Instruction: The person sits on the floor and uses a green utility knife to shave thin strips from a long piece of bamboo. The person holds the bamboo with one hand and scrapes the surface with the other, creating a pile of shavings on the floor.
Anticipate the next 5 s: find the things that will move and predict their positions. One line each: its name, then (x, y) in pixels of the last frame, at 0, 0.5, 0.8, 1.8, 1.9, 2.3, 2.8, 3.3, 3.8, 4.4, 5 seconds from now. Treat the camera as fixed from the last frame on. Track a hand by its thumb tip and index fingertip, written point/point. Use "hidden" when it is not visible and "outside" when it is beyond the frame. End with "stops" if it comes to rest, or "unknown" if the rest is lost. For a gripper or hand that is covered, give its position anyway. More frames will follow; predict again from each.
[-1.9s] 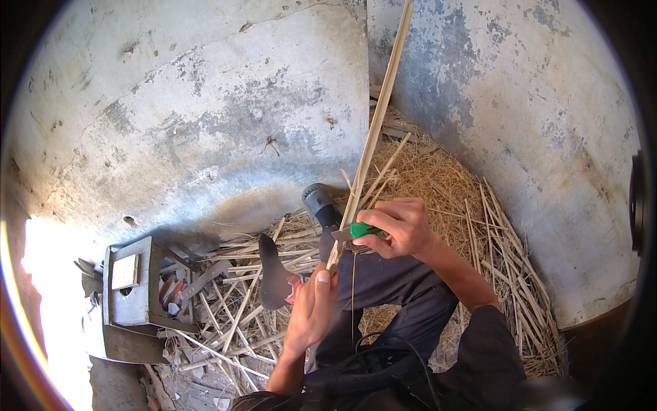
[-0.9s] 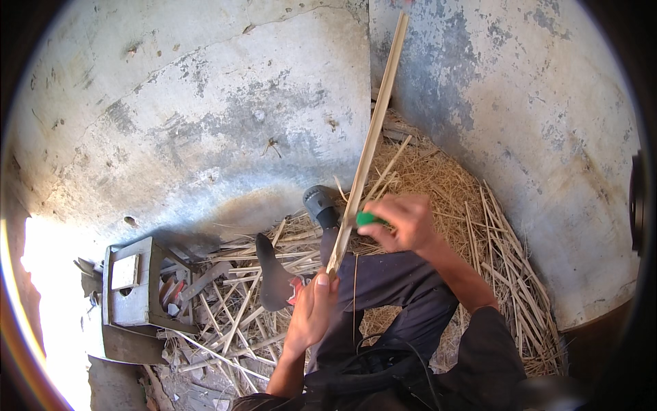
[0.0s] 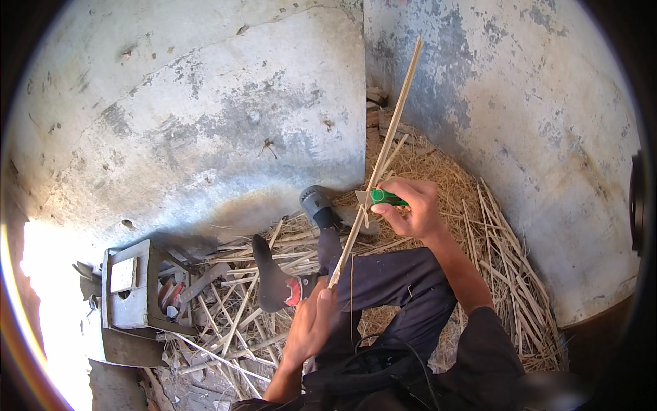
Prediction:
long split bamboo strip: (365, 200) (364, 201) (360, 205) (349, 220) (348, 220) (349, 240) (349, 226) (350, 213) (352, 216) stops
green utility knife: (383, 197) (384, 194) (383, 192) (386, 176) (384, 174) (444, 128) (405, 140) (405, 134) (412, 141) (414, 147) (417, 148)
left hand: (322, 287)/(333, 301) (321, 292)/(333, 306) (321, 294)/(330, 306) (316, 303)/(320, 312) (316, 301)/(320, 309) (311, 312)/(318, 326) (313, 305)/(325, 325) (314, 296)/(325, 303) (311, 294)/(316, 305) (302, 289)/(311, 298) (304, 291)/(311, 298)
right hand: (370, 207)/(380, 193) (370, 203)/(380, 189) (371, 202)/(379, 188) (373, 182)/(380, 174) (373, 179)/(378, 172) (439, 122)/(434, 125) (388, 133)/(380, 144) (384, 128)/(382, 135) (388, 141)/(388, 133) (390, 148)/(412, 114) (393, 148)/(413, 114)

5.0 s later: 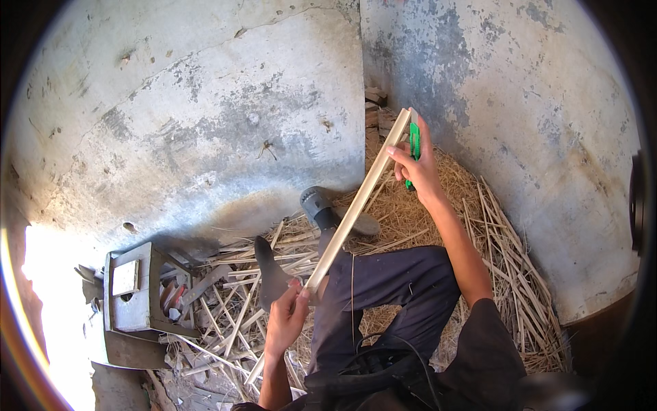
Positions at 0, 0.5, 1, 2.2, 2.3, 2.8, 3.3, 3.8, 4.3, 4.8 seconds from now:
long split bamboo strip: (349, 219) (340, 204) (345, 190) (349, 163) (344, 164) (332, 162) (328, 162) (328, 162) (352, 162) (332, 164)
green utility knife: (415, 147) (408, 150) (396, 157) (353, 239) (350, 245) (340, 253) (336, 250) (339, 245) (378, 196) (344, 248)
left hand: (305, 291)/(311, 298) (310, 286)/(311, 286) (320, 283)/(316, 269) (325, 271)/(329, 262) (321, 270)/(325, 261) (336, 270)/(322, 254) (336, 262)/(319, 256) (336, 260)/(320, 257) (333, 271)/(322, 267) (328, 265)/(316, 259)
right hand: (391, 148)/(410, 113) (388, 148)/(384, 129) (380, 160)/(368, 151) (348, 250)/(341, 231) (345, 258)/(337, 239) (337, 265)/(325, 242) (335, 259)/(325, 238) (337, 254)/(328, 233) (367, 205)/(365, 190) (338, 259)/(334, 241)

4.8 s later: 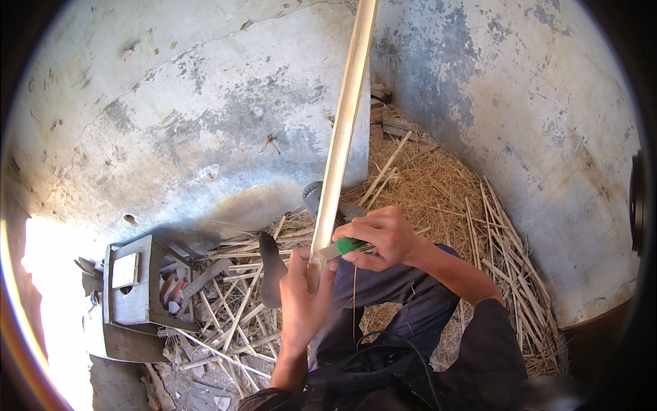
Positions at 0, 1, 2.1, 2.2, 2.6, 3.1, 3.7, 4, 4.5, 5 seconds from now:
long split bamboo strip: (338, 159) (334, 159) (341, 161) (340, 162) (341, 166) (340, 168) (337, 177) (363, 201) (343, 183) (339, 174)
green utility knife: (348, 245) (348, 241) (352, 235) (352, 234) (352, 234) (351, 233) (351, 232) (418, 144) (399, 164) (354, 224)
left hand: (332, 262)/(320, 255) (332, 264)/(318, 262) (326, 262)/(323, 273) (325, 263)/(321, 275) (323, 265)/(325, 273) (320, 267)/(329, 271) (320, 272)/(326, 281) (338, 291)/(341, 298) (333, 272)/(329, 274) (329, 261)/(320, 256)
right hand: (342, 256)/(339, 237) (342, 251)/(343, 232) (342, 246)/(344, 225) (340, 246)/(345, 224) (341, 244)/(346, 224) (341, 245)/(345, 223) (343, 240)/(347, 219) (409, 144)/(405, 141) (395, 176)/(389, 170) (352, 234)/(352, 217)

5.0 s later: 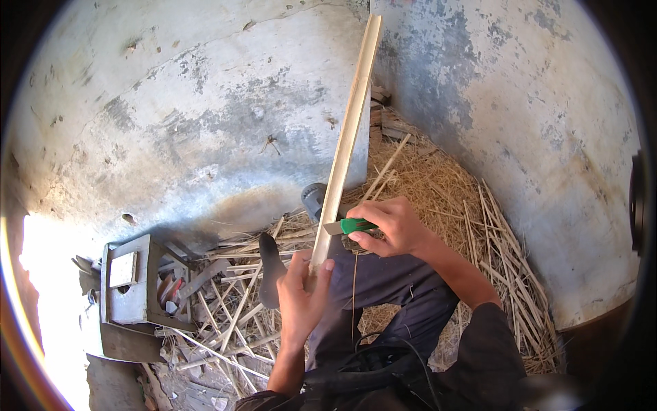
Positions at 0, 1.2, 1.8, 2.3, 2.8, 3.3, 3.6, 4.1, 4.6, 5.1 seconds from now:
long split bamboo strip: (339, 175) (333, 159) (334, 159) (339, 184) (344, 183) (344, 188) (341, 195) (340, 198) (345, 197) (331, 199)
green utility knife: (354, 225) (346, 241) (348, 237) (371, 200) (365, 211) (366, 211) (364, 213) (362, 216) (390, 167) (391, 196)
left hand: (329, 261)/(319, 257) (330, 254)/(305, 253) (329, 253)/(313, 250) (332, 269)/(317, 264) (329, 254)/(332, 268) (329, 257)/(323, 275) (326, 263)/(325, 274) (324, 266)/(324, 280) (323, 279)/(326, 289) (317, 274)/(317, 294)
right hand: (352, 235)/(351, 218) (344, 251)/(343, 233) (346, 245)/(347, 229) (367, 206)/(369, 194) (360, 219)/(362, 206) (360, 219)/(363, 205) (359, 220)/(364, 208) (356, 223)/(363, 211) (397, 167)/(398, 160) (382, 204)/(381, 190)

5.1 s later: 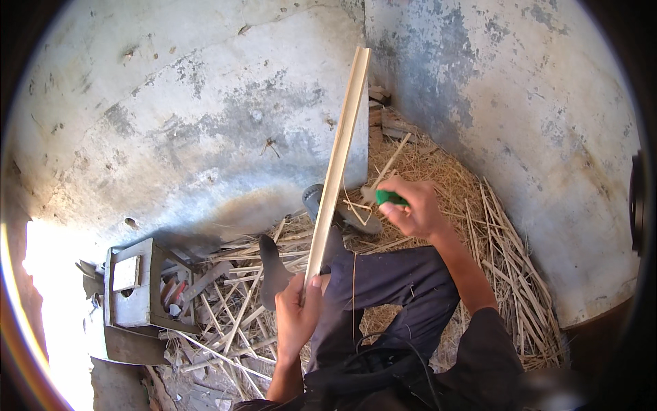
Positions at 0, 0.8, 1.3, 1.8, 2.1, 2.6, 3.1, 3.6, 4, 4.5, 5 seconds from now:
long split bamboo strip: (328, 201) (344, 196) (342, 204) (346, 227) (345, 227) (353, 232) (344, 218) (340, 214) (353, 222) (337, 214) (338, 222)
green utility knife: (388, 197) (362, 225) (369, 214) (398, 184) (393, 190) (388, 190) (380, 204) (365, 225) (395, 186) (375, 217) (368, 220)
left hand: (316, 276)/(316, 296) (326, 279)/(327, 288) (327, 283)/(328, 292) (325, 298)/(331, 309) (327, 294)/(332, 304) (342, 285)/(339, 290) (341, 258)/(345, 265) (330, 250)/(340, 268) (331, 263)/(338, 288) (327, 256)/(342, 268) (331, 257)/(337, 269)
right hand: (379, 205)/(378, 191) (355, 233)/(360, 218) (364, 219)/(367, 206) (386, 190)/(387, 179) (379, 199)/(376, 190) (361, 207)/(356, 201) (369, 212)/(365, 200) (351, 239)/(359, 218) (374, 192)/(377, 182) (363, 230)/(365, 209) (355, 234)/(359, 212)

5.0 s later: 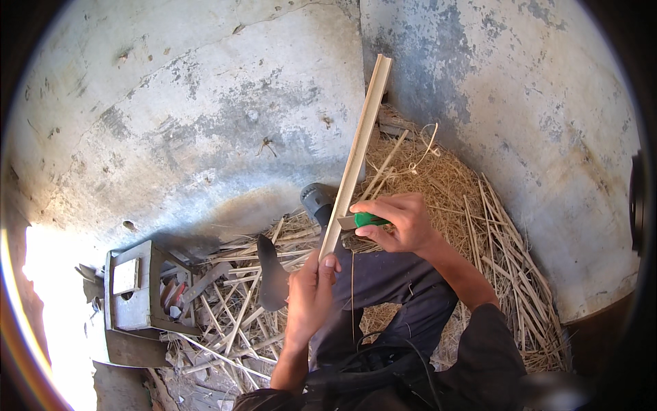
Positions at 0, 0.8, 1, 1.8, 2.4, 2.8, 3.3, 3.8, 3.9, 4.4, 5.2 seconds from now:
long split bamboo strip: (336, 221) (332, 228) (333, 230) (333, 256) (333, 255) (334, 254) (324, 243) (331, 235) (329, 236) (327, 237) (324, 244)
green utility knife: (366, 219) (367, 214) (370, 209) (418, 162) (418, 163) (421, 162) (371, 212) (355, 231) (353, 230) (354, 226) (355, 213)
left hand: (329, 257)/(335, 269) (326, 257)/(330, 273) (325, 262)/(329, 276) (321, 278)/(323, 268) (325, 280)/(315, 270) (327, 279)/(322, 273) (313, 265)/(325, 275) (318, 259)/(328, 276) (318, 259)/(326, 276) (320, 259)/(325, 275) (316, 268)/(321, 281)
right hand: (354, 233)/(357, 211) (354, 225)/(362, 206) (360, 214)/(367, 196) (402, 159)/(398, 143) (397, 166)/(385, 151) (399, 162)/(390, 144) (362, 223)/(367, 209) (345, 244)/(350, 224) (345, 243)/(350, 223) (347, 239)/(355, 220) (359, 209)/(367, 196)

